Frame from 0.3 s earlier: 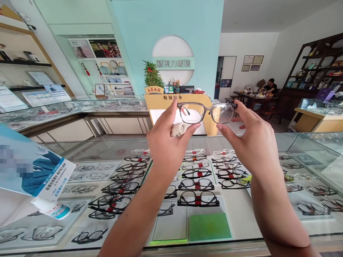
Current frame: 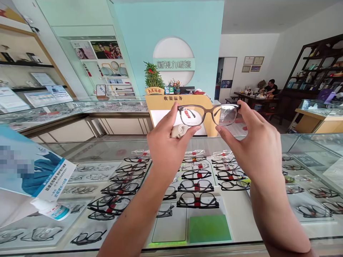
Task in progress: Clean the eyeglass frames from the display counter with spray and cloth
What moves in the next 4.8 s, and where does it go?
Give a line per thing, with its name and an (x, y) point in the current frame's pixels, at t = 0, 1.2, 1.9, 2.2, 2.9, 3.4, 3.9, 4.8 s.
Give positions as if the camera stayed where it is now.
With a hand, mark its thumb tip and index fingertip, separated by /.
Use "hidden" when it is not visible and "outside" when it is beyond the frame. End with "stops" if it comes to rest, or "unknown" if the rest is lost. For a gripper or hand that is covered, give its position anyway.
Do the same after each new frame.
right hand: (221, 125)/(232, 101) (220, 125)/(230, 106) (220, 125)/(230, 105) (219, 125)/(231, 103) (217, 124)/(230, 106) (217, 124)/(228, 109) (216, 125)/(228, 110) (216, 124)/(226, 112)

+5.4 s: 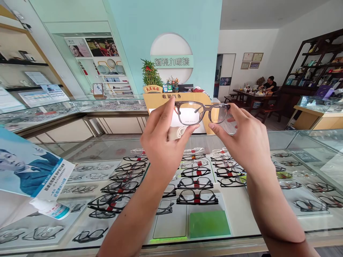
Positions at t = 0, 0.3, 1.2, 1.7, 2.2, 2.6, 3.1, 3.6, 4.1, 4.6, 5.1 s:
gray rectangular eyeglasses: (203, 112) (204, 111) (199, 108) (199, 108) (199, 108) (200, 109) (201, 109) (192, 107) (193, 107) (193, 105) (200, 108)
beige cleaning cloth: (177, 133) (176, 133) (171, 125) (171, 125) (171, 125) (173, 129) (173, 130) (160, 122) (161, 122) (162, 124) (171, 134)
left hand: (194, 124)/(175, 97) (193, 122)/(174, 95) (190, 118)/(172, 94) (192, 119)/(172, 97) (192, 119)/(173, 97) (190, 121)/(171, 96) (192, 121)/(170, 96) (183, 117)/(166, 92) (183, 118)/(165, 92) (185, 117)/(163, 90) (193, 124)/(165, 95)
right hand: (211, 122)/(220, 112) (211, 121)/(222, 107) (215, 120)/(223, 92) (216, 121)/(225, 92) (216, 121)/(224, 92) (214, 115)/(218, 95) (218, 112)/(215, 99) (224, 113)/(217, 95) (226, 111)/(218, 93) (231, 107)/(221, 88) (234, 102)/(222, 90)

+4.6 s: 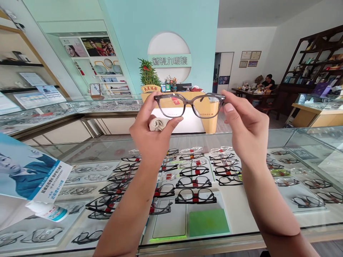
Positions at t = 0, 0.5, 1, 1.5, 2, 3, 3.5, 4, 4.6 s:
gray rectangular eyeglasses: (189, 104) (196, 107) (195, 106) (193, 105) (187, 109) (197, 118) (200, 128) (203, 121) (210, 123)
beige cleaning cloth: (158, 124) (167, 134) (165, 131) (166, 128) (162, 126) (176, 129) (177, 131) (177, 133) (189, 137)
left hand: (181, 117)/(158, 90) (190, 124)/(160, 95) (188, 120)/(163, 93) (188, 120)/(161, 92) (184, 121)/(158, 94) (192, 127)/(179, 102) (197, 135)/(186, 106) (198, 129)/(179, 100) (213, 132)/(208, 132)
right hand: (226, 106)/(217, 87) (230, 101)/(218, 89) (229, 99)/(220, 94) (227, 102)/(218, 97) (219, 108)/(214, 103) (206, 118)/(204, 118) (202, 128)/(203, 132) (204, 121)/(205, 124) (209, 140)/(205, 138)

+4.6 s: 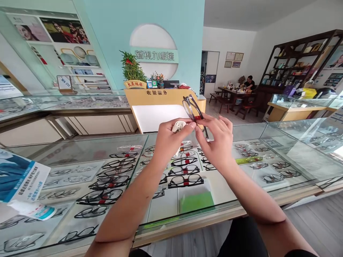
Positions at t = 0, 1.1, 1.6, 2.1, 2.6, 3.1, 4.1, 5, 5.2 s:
gray rectangular eyeglasses: (196, 116) (222, 173) (222, 173) (220, 176) stops
black round eyeglasses: (213, 159) (213, 159) (213, 159) (212, 163) (211, 159) (203, 144) (182, 146) (185, 147) (185, 147)
beige cleaning cloth: (179, 128) (222, 170) (223, 170) (214, 162) (206, 154) (197, 146) (170, 158) (172, 160) (173, 160)
left hand: (198, 123)/(194, 124) (217, 175)/(218, 177) (216, 174)/(218, 176) (215, 164)/(216, 165) (216, 165)/(216, 166) (209, 148)/(203, 148) (182, 147)/(177, 148) (186, 149)/(180, 150) (186, 150)/(180, 150)
right hand: (195, 129)/(192, 128) (234, 136)/(238, 141) (234, 135)/(238, 139) (237, 133)/(243, 139) (240, 132)/(245, 140) (238, 133)/(244, 140) (185, 151)/(193, 147) stops

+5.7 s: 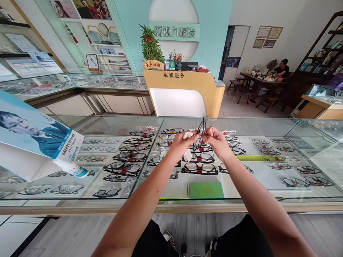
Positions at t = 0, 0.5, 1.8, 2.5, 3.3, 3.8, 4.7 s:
black round eyeglasses: (201, 134) (196, 131) (195, 130) (202, 133) (182, 123) (196, 131) (206, 130)
beige cleaning cloth: (188, 143) (184, 142) (184, 140) (188, 139) (177, 138) (185, 143) (184, 143)
left hand: (204, 137)/(195, 137) (198, 131)/(191, 133) (196, 130)/(192, 133) (203, 135)/(197, 137) (185, 123)/(178, 127) (198, 131)/(191, 132) (189, 137)/(185, 129)
right hand: (202, 138)/(212, 137) (203, 135)/(213, 136) (206, 134)/(211, 118) (201, 133)/(203, 130) (204, 134)/(204, 131) (196, 140)/(197, 130) (202, 135)/(197, 133)

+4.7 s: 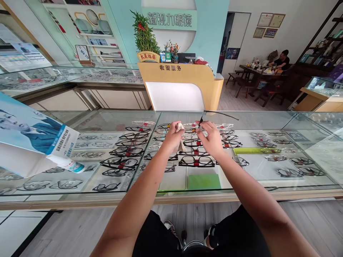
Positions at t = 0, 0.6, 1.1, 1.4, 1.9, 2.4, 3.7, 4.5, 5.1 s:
black round eyeglasses: (203, 124) (202, 124) (203, 125) (206, 123) (208, 119) (199, 126) (201, 123) (204, 123) (204, 122)
beige cleaning cloth: (181, 137) (183, 145) stops
small white spray bottle: (69, 164) (69, 164) (64, 164) (62, 158) (178, 115) (177, 129) (188, 129) (148, 125) (148, 127)
left hand: (185, 131)/(181, 123) (145, 139)/(137, 129) (91, 160)/(59, 161) (84, 155)/(66, 155) (186, 116)/(180, 109) (171, 111)/(179, 129) (192, 127)/(189, 134) (154, 129)/(150, 126) (154, 122)/(144, 116)
right hand: (198, 129)/(194, 127) (200, 128)/(196, 130) (201, 128)/(195, 128) (203, 126)/(197, 126) (206, 123)/(200, 124) (197, 128)/(192, 134) (200, 122)/(195, 130) (203, 122)/(200, 129) (203, 121)/(200, 129)

